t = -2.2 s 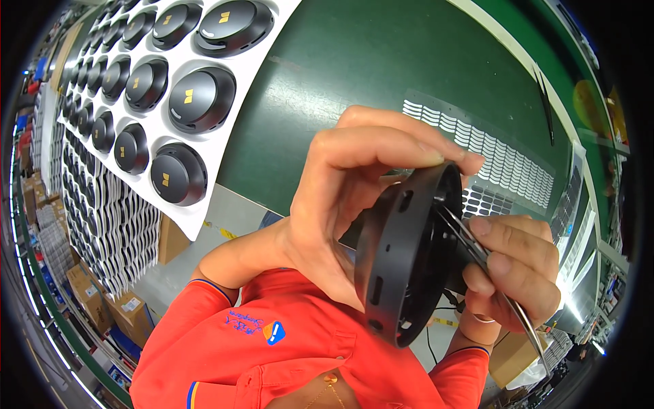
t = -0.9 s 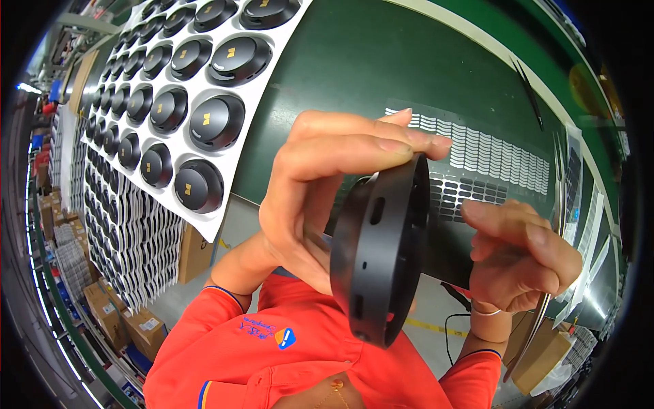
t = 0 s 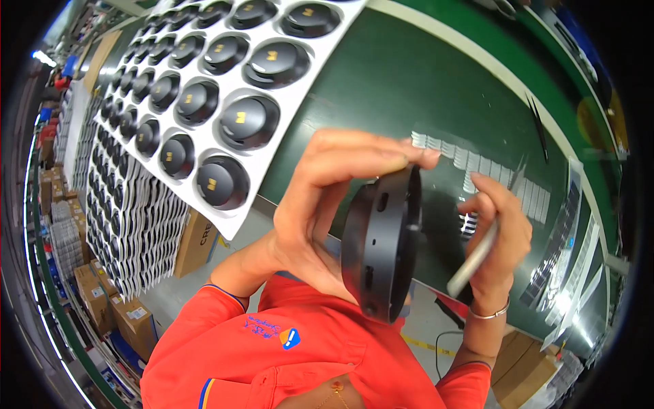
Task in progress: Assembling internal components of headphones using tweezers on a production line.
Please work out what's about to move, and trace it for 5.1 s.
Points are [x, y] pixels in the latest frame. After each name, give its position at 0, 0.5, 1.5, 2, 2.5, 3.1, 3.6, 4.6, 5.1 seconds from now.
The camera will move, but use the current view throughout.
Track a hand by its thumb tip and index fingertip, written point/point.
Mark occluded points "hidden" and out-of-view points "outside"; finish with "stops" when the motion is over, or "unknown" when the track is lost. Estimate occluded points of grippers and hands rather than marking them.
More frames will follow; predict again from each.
black headphone ear cup: [381, 243] [142, 16] [128, 84] stops
silver tweezers: [488, 235] [450, 176] [451, 177] [447, 163] stops
brown cardboard box: [196, 243] [196, 243] [196, 243] [196, 243] [196, 243] [196, 243] [227, 237] [210, 216] [212, 218]
left hand: [403, 301]/[389, 160] [156, 42]/[137, 4] [126, 48]/[128, 30] [109, 285]/[105, 282] [167, 247]/[170, 238] [193, 234]/[195, 231] [205, 252]/[207, 248] [184, 259]/[186, 258] [180, 264]/[182, 262]
right hand: [482, 201]/[479, 183] [467, 203]/[475, 187] [491, 210]/[495, 198] [351, 311]/[355, 286] [237, 291]/[236, 280] [259, 242]/[263, 243] [287, 234]/[291, 230] [256, 249]/[263, 244] [257, 250]/[263, 247]

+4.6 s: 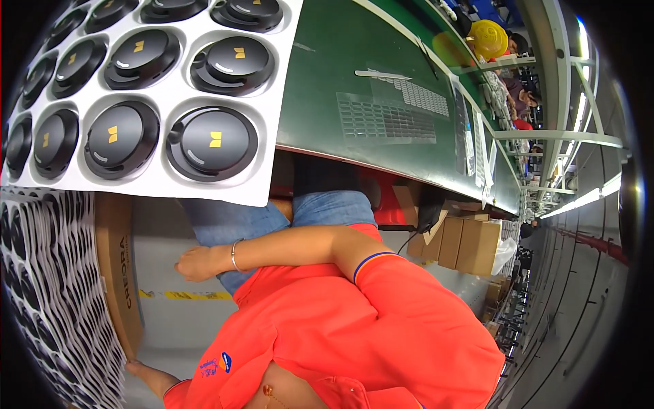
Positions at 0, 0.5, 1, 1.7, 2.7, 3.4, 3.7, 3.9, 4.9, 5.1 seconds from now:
stack of white trays: [61, 297] [61, 297] [63, 297] [64, 282] [101, 311] [137, 313] [118, 316] stops
brown cardboard box: [121, 276] [121, 281] [111, 276] [105, 260] [119, 274] [145, 279] [132, 302] stops
left hand: [121, 350]/[122, 348] [123, 358]/[122, 355] [125, 362]/[118, 362] [138, 356]/[134, 354] [144, 365]/[145, 363] [160, 363]/[160, 361] [169, 407]/[169, 404] outside unknown
right hand: [188, 279]/[190, 270] [191, 280]/[192, 273] [186, 281]/[185, 272] [112, 177]/[113, 158] [131, 193]/[124, 187] [158, 194]/[154, 183] [135, 186]/[133, 175] [97, 178]/[97, 165] [14, 197]/[24, 162] [12, 193]/[19, 162]

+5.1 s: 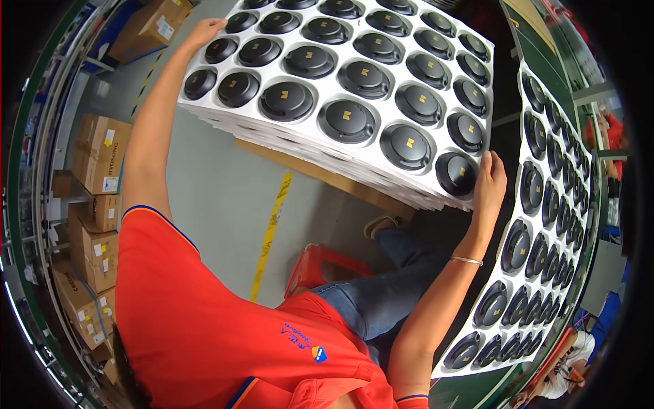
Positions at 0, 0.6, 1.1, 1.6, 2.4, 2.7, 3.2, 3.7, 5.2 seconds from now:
white tray of ear cups: [342, 63] [350, 60] [351, 73] [354, 77] [313, 82] [299, 85] [311, 97] [313, 93] [322, 86]
black headphone ear cup: [457, 174] [467, 178] [465, 206] [448, 203] [380, 242] [367, 277] [355, 277] [351, 284] [369, 294]
left hand: [223, 21]/[220, 22] [226, 23]/[223, 29] [219, 12]/[223, 16] outside/[220, 2] outside outside outside outside [140, 17]/[147, 25]
right hand: [488, 150]/[491, 150] [495, 146]/[496, 151] [501, 164]/[492, 167] [495, 149]/[479, 150] [460, 174]/[448, 162] [466, 202]/[456, 182] [460, 238]/[463, 215] [461, 246]/[462, 219] [478, 278]/[451, 242]

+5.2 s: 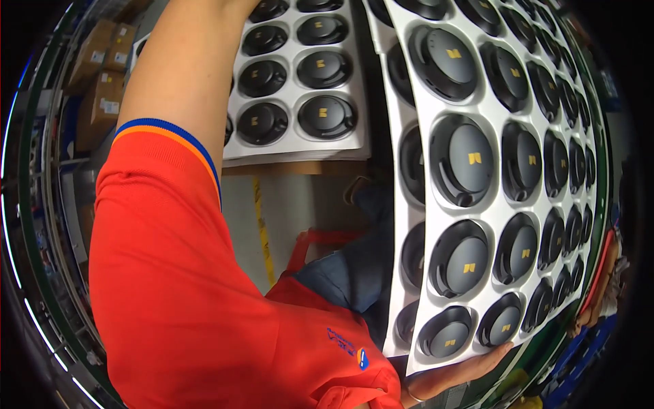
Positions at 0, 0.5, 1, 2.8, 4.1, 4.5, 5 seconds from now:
white tray of ear cups: [521, 153] [515, 131] [513, 114] [516, 117] [521, 209] [533, 239] [526, 225]
black headphone ear cup: [446, 333] [435, 345] [424, 343] [429, 340] [428, 320] [436, 327] [432, 318]
left hand: outside outside [444, 65]/[415, 23] [437, 55]/[427, 31] [407, 55]/[398, 30] [444, 239]/[479, 222] [416, 250]/[477, 243]
right hand: [506, 368]/[513, 334] [508, 346]/[511, 329] [499, 350]/[506, 328] [488, 349]/[497, 327] [476, 339]/[486, 320] [463, 354]/[487, 342] [403, 327]/[454, 320]

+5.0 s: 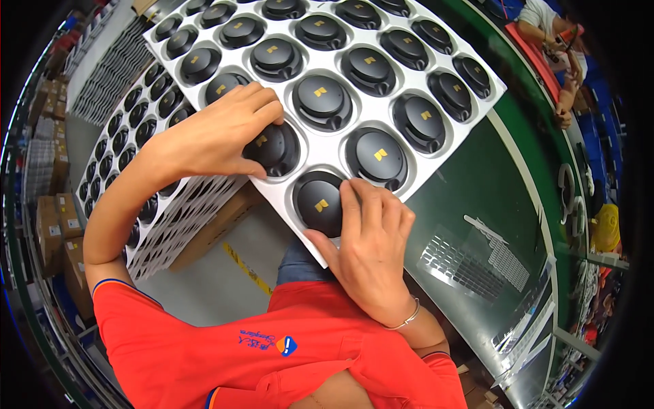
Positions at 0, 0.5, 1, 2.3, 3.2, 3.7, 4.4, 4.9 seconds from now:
silver tweezers: [484, 229] [484, 229] [484, 229] [479, 219] [542, 243] [517, 271] [510, 257] [491, 247]
white tray of ear cups: [322, 72] [323, 67] [345, 81] [301, 42] stops
black headphone ear cup: [321, 203] [322, 200] [329, 196] stops
left hand: [255, 169]/[279, 121] [267, 173]/[284, 121] [325, 219]/[336, 221] [354, 292]/[365, 301] [425, 288]/[450, 268] [446, 272]/[467, 258] [445, 264]/[465, 247] [430, 257]/[447, 248]
right hand: [321, 235]/[348, 188] [325, 233]/[351, 187] [488, 269]/[503, 255] [505, 247]/[509, 228] [522, 253]/[523, 236] [509, 259]/[506, 263] [510, 248]/[499, 247] [476, 234]/[477, 227]

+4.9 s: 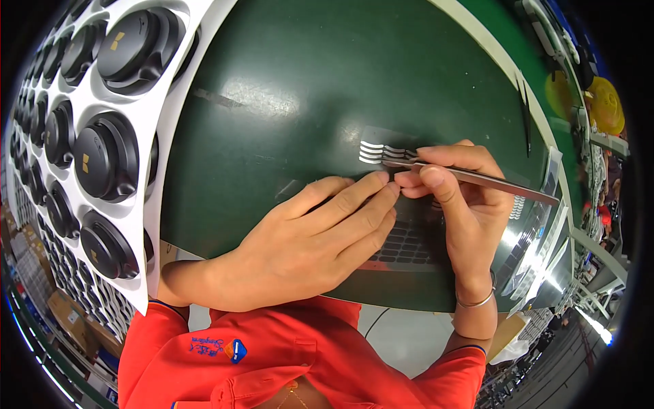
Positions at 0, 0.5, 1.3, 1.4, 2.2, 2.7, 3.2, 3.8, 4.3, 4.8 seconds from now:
silver tweezers: [470, 178] [391, 204] [236, 291] [238, 308] outside outside outside [229, 387] [229, 321] [223, 387]
black headphone ear cup: [107, 245] [107, 245] [107, 245] [107, 245] [84, 194] [82, 197] [83, 190] [203, 279] [212, 234] [208, 283]
small curved adhesive strip: hidden [311, 175] [248, 242] [247, 247] [268, 344] [260, 356] [251, 355] [236, 319] [215, 267] [240, 322]
left hand: [362, 239]/[384, 212] [270, 243]/[288, 227] [206, 272]/[210, 266] [208, 281]/[214, 273] [96, 208]/[66, 178] [93, 213]/[62, 177] [96, 207]/[64, 180] [185, 287]/[176, 275] [204, 255]/[175, 225] [191, 301]/[158, 268]
right hand: [427, 170]/[426, 154] [352, 179]/[363, 174] [245, 260]/[253, 255] [254, 281]/[264, 273] [272, 405]/[276, 381] outside/[272, 399] outside/[262, 401] [249, 379]/[255, 366] [230, 301]/[238, 300] [240, 364]/[256, 358]

